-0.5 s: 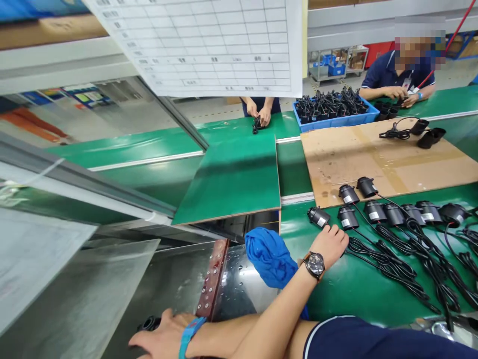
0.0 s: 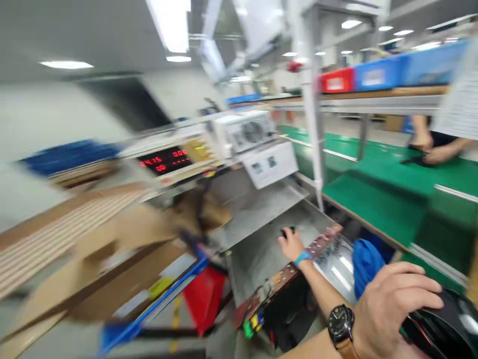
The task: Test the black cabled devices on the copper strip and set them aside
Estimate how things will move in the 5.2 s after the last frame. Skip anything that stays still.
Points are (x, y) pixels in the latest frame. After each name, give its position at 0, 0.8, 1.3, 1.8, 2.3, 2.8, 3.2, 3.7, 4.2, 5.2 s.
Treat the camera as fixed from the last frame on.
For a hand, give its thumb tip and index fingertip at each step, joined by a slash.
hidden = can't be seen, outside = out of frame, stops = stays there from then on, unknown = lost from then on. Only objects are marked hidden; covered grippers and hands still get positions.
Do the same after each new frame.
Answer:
black pump motor with bundled cable: (447, 324) (238, 266) (251, 255) (254, 250) (257, 244) (258, 247) (266, 251) stops
black plastic pump head cover: (288, 232) (258, 252) (260, 247) (262, 241) (264, 235) hidden hidden hidden hidden hidden
left hand: (452, 347)/(437, 300) (248, 264)/(233, 257) (260, 256)/(245, 247) (259, 264)/(244, 255) (291, 298)/(299, 294) (244, 278)/(252, 268) (255, 262)/(252, 261) (257, 263)/(258, 266) stops
right hand: (282, 239)/(284, 230) (258, 241)/(253, 246) (255, 241)/(251, 245) (250, 249)/(254, 242) (256, 238)/(256, 237) (263, 245)/(265, 241) (265, 251)/(268, 248) stops

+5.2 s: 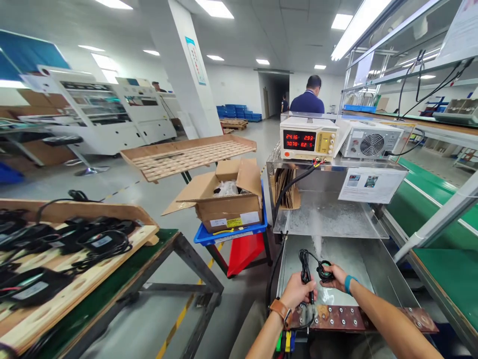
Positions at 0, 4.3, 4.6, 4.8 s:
black pump motor with bundled cable: (326, 271) (308, 260) (319, 261) (324, 263)
left hand: (320, 280)/(313, 282) (311, 252)/(302, 252) (315, 252)/(309, 261) (319, 254)/(313, 262)

